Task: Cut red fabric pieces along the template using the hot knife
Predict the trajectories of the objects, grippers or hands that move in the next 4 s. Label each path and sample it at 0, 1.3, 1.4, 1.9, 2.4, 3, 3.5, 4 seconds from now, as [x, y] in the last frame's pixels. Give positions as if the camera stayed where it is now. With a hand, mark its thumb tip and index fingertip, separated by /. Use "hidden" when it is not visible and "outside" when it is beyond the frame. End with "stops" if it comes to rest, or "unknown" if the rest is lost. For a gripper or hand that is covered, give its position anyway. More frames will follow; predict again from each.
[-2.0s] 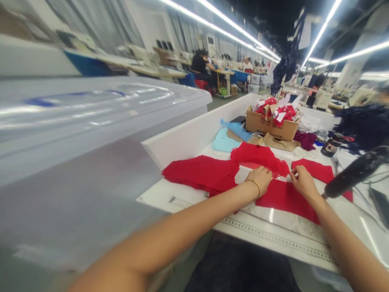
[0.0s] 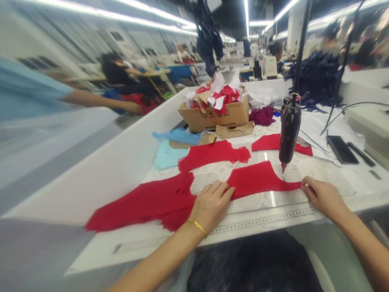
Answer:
black hot knife: [289, 132] [308, 130] [310, 130] [323, 136] [324, 135] [323, 134] hidden hidden
red fabric piece: [257, 179] [249, 176] [249, 176] [249, 176] [249, 176] [249, 176] [243, 180] [242, 182]
left hand: [226, 192]/[233, 191] [300, 225]/[300, 193] [301, 225]/[300, 193] [302, 228]/[300, 194] [304, 228]/[301, 194] [287, 210]/[286, 184] [278, 188]/[272, 169] [278, 191]/[272, 171]
right hand: [304, 186]/[303, 189] [291, 144]/[299, 138] [294, 144]/[302, 138] [301, 150]/[309, 142] [301, 150]/[309, 145] [303, 147]/[311, 142] unknown

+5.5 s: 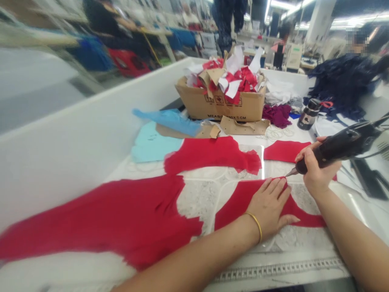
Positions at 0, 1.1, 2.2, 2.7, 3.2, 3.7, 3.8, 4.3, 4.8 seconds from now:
black hot knife: [336, 148] [330, 158] [207, 206] [184, 248] [223, 208] [264, 148] [267, 147] [270, 149] [268, 151]
red fabric piece: [249, 200] [261, 201] [250, 199] stops
left hand: [300, 221]/[290, 188] [294, 265]/[285, 208] [288, 261]/[276, 203] unknown
right hand: [304, 148]/[318, 141] [308, 151]/[321, 144] [187, 202]/[201, 182] [179, 235]/[184, 212] [205, 197]/[222, 177] [234, 154]/[247, 143] [235, 153]/[250, 143] [237, 155]/[252, 144] [236, 156]/[249, 146]

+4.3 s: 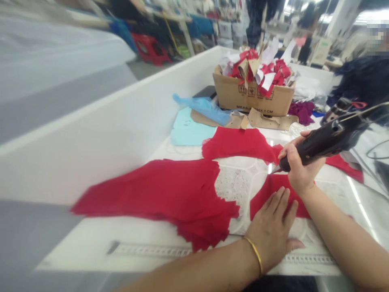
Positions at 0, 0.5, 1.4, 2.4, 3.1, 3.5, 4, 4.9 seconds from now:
black hot knife: [322, 143] [322, 144] [320, 162] [339, 146] [349, 145] [362, 149] [364, 162] [341, 204]
red fabric piece: [277, 187] [277, 187] [277, 187] [291, 194] [293, 187] stops
left hand: [305, 249]/[295, 202] [306, 250]/[296, 202] [309, 250]/[297, 203] [304, 235]/[290, 194] [302, 231]/[290, 194] [296, 218]/[291, 188] [276, 192]/[286, 176] [281, 197]/[290, 197]
right hand: [286, 145]/[301, 137] [287, 146]/[300, 138] [281, 165]/[294, 152] [304, 145]/[316, 139] [316, 145]/[325, 142] [334, 144]/[348, 139] [337, 156]/[351, 147] [296, 200]/[309, 187]

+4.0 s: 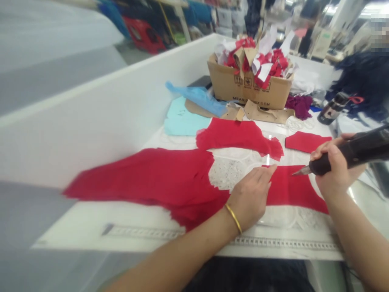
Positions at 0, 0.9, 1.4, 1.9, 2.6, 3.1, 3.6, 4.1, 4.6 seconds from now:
black hot knife: [353, 152] [325, 188] [339, 190] [362, 192] [380, 190] [385, 190] outside outside outside
left hand: [267, 182]/[279, 168] [272, 187]/[282, 187] [268, 187]/[282, 188] [271, 201]/[294, 194] [274, 197]/[299, 192] [282, 199]/[305, 196] [285, 197]/[309, 195] [284, 197]/[309, 196] [291, 201]/[309, 201]
right hand: [327, 146]/[341, 139] [283, 186]/[294, 174] [308, 183]/[322, 171] [334, 183]/[349, 172] [339, 182]/[355, 171] [335, 186]/[347, 175] [350, 185]/[363, 174] [348, 184]/[364, 176] [364, 188]/[385, 179]

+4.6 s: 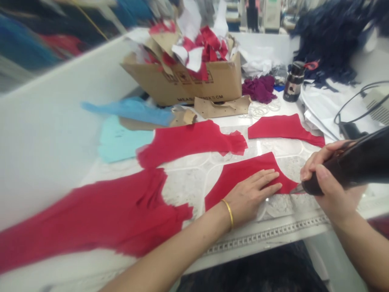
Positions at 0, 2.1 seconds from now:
black hot knife: [351, 165] [288, 150]
red fabric piece: [244, 174] [232, 189]
left hand: [262, 193]/[281, 187] [178, 189]/[178, 191]

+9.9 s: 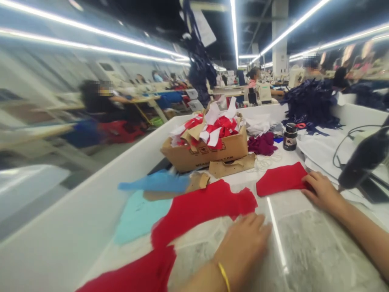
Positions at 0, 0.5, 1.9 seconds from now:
red fabric piece: [282, 179] [284, 179] [280, 275]
left hand: [258, 237]/[266, 233] [257, 191]/[260, 195] [240, 254]/[234, 262]
right hand: [303, 187]/[301, 186] [303, 183]/[302, 187] [300, 228]/[302, 228]

